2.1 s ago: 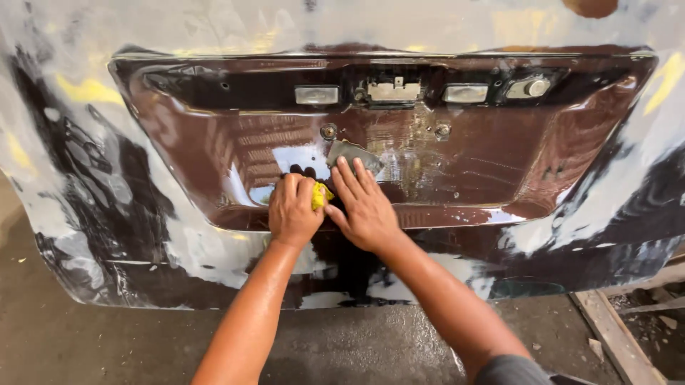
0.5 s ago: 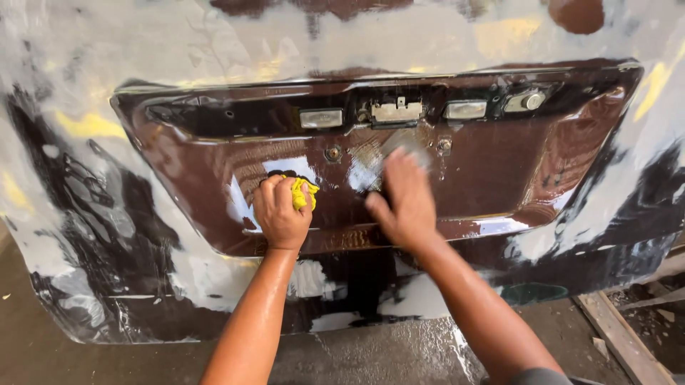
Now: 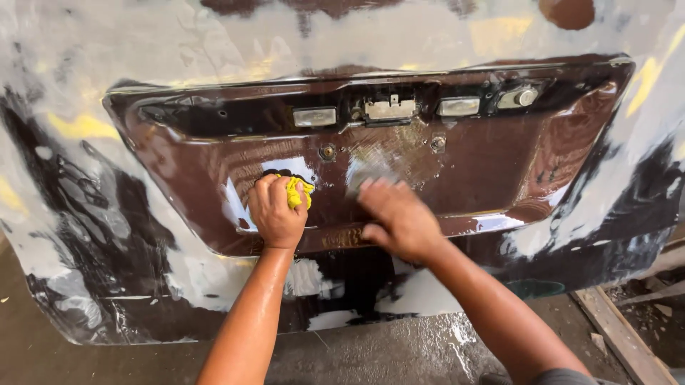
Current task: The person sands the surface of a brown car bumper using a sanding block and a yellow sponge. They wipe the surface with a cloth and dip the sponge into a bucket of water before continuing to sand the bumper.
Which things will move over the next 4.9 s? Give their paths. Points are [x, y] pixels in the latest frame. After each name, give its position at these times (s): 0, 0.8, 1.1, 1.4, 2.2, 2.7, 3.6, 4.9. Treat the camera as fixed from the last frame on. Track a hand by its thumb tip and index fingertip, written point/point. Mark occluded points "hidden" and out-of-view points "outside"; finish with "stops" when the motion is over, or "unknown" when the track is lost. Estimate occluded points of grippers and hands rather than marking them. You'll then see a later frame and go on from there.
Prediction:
dark gray folded sandpaper: [369, 174] [374, 137] [366, 138] [363, 155] [410, 124] [351, 194] [455, 188] [355, 210]
yellow and gray sponge cloth: [298, 191] [300, 190] [300, 187] [293, 188] [297, 183] [295, 183] [296, 190] [313, 195]
right hand: [363, 233]/[364, 192] [331, 187]/[358, 141] [337, 189]/[354, 146] [341, 214]/[345, 171] [380, 163]/[394, 126] [344, 257]/[341, 206] [418, 217]/[446, 186] [344, 267]/[356, 214]

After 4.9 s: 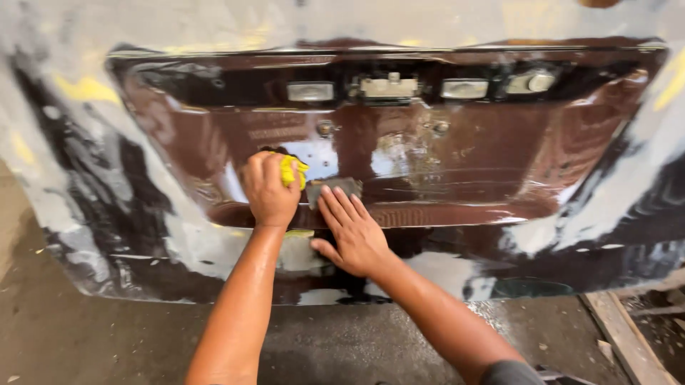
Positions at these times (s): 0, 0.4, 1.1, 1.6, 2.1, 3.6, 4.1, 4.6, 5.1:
dark gray folded sandpaper: [333, 189] [274, 171] [262, 154] [271, 149] [258, 132] [271, 94] [269, 48] [270, 88] [260, 100]
yellow and gray sponge cloth: [292, 171] [240, 165] [225, 173] [245, 183] [276, 179] [283, 146] stops
left hand: [286, 163]/[274, 157] [238, 170]/[233, 157] [227, 169]/[214, 159] [253, 188]/[239, 163] [264, 148]/[265, 145] [271, 145]/[275, 107] [289, 117]/[285, 66] [281, 142]/[284, 100] [270, 150]/[270, 107]
right hand: [317, 242]/[334, 194] [268, 226]/[265, 178] [262, 170]/[265, 143] [263, 158]/[268, 151] [275, 179]/[296, 145] [297, 138]/[289, 127] stops

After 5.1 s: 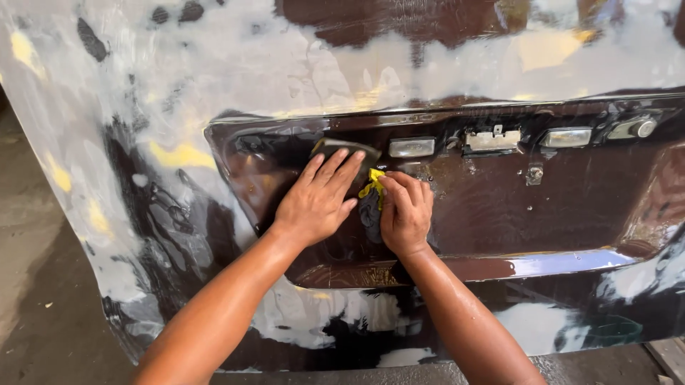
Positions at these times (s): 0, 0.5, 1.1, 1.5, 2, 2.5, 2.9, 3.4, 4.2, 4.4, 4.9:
dark gray folded sandpaper: [347, 151] [361, 134] [336, 159] [329, 152] [361, 136] [362, 129] [266, 115] [332, 152] [321, 135] [360, 136] [314, 136]
yellow and gray sponge cloth: [372, 197] [376, 195] [372, 198] [370, 196] [376, 195] [380, 195] [372, 191] [377, 181] [377, 190] [383, 180] [378, 191]
left hand: [354, 201]/[359, 157] [373, 192]/[374, 147] [351, 203]/[349, 159] [347, 200]/[345, 158] [366, 190]/[363, 148] [375, 185]/[370, 143] [336, 155]/[289, 124] [383, 189]/[336, 152] [382, 194]/[346, 144] [400, 191]/[361, 139] [382, 187]/[340, 140]

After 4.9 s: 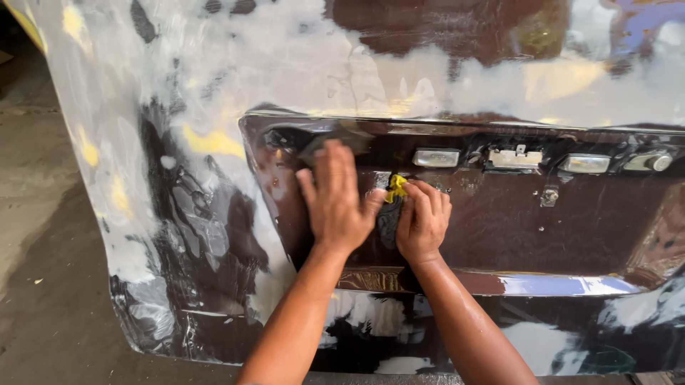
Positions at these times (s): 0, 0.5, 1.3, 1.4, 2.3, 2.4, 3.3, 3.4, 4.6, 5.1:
dark gray folded sandpaper: [336, 142] [336, 136] [322, 135] [388, 152] [309, 158] [318, 173] [301, 295] [292, 280] [300, 195] [272, 157]
yellow and gray sponge cloth: [393, 201] [395, 190] [395, 197] [406, 189] [400, 159] [381, 141] [293, 208] [298, 189] [368, 201] [361, 208]
left hand: [398, 197]/[361, 148] [388, 185]/[340, 145] [383, 184]/[331, 143] [422, 201]/[377, 146] [309, 168]/[307, 162] [309, 175]/[309, 168] [293, 309]/[301, 303] [279, 280]/[282, 265] [320, 259]/[297, 187] [319, 237]/[285, 172]
right hand: [409, 195]/[406, 184] [406, 195]/[405, 185] [410, 195]/[408, 182] [406, 199]/[407, 183] [393, 170]/[405, 150] [378, 150]/[388, 126] [296, 232]/[285, 197] [304, 216]/[292, 179] [359, 224]/[368, 190] [355, 231]/[362, 197]

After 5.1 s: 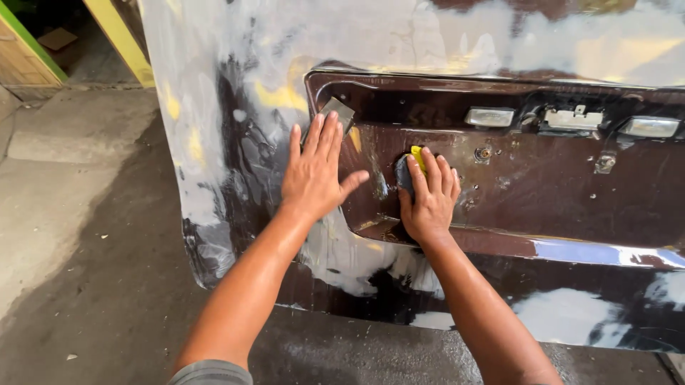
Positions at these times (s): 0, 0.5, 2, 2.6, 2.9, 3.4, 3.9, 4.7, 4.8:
dark gray folded sandpaper: [335, 114] [356, 154] [369, 203] [371, 211] [355, 136] [372, 215] [375, 206] [388, 196] [387, 175]
yellow and gray sponge cloth: [411, 167] [408, 161] [406, 168] [410, 169] [410, 170] [418, 171] [421, 164] [425, 162] [424, 168]
left hand: [372, 188]/[344, 129] [387, 214]/[358, 153] [380, 264]/[367, 200] [378, 272]/[368, 208] [378, 205]/[359, 141] [377, 267]/[372, 196] [387, 266]/[375, 202] [416, 251]/[384, 197] [415, 231]/[388, 179]
right hand: [404, 188]/[413, 156] [398, 183]/[407, 151] [397, 187]/[408, 158] [399, 186]/[411, 158] [404, 186]/[415, 157] [407, 185]/[419, 158] [414, 186]/[425, 158] [423, 183]/[429, 159] [426, 183]/[430, 159]

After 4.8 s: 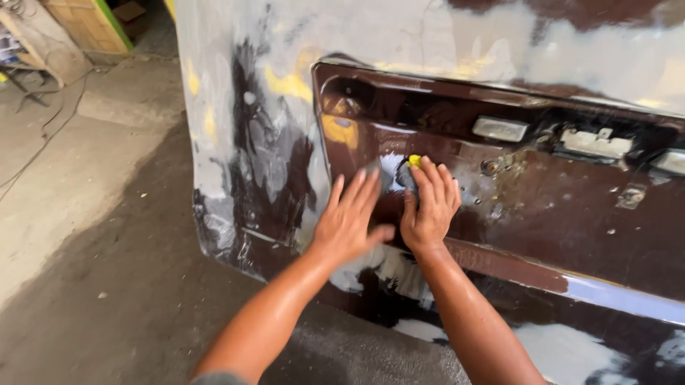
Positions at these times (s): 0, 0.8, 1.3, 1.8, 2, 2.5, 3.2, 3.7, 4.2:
dark gray folded sandpaper: [374, 175] [384, 196] [379, 191] [370, 132] [457, 174] [392, 118] [428, 205] [427, 212] [352, 146]
yellow and gray sponge cloth: [410, 171] [418, 167] [409, 185] [506, 186] [510, 186] [515, 186] [508, 179] [510, 179] [432, 176]
left hand: [395, 234]/[375, 179] [400, 257]/[383, 202] [398, 253]/[380, 198] [425, 201]/[396, 148] [467, 231]/[445, 168] [435, 175]/[409, 129] [439, 270]/[426, 211] [439, 265]/[426, 218] [375, 199]/[351, 149]
right hand: [411, 187]/[416, 163] [417, 188]/[420, 164] [426, 211]/[415, 185] [499, 201]/[513, 177] [501, 202]/[516, 178] [497, 205]/[521, 178] [492, 198]/[513, 171] [492, 195]/[514, 170] [424, 200]/[436, 164]

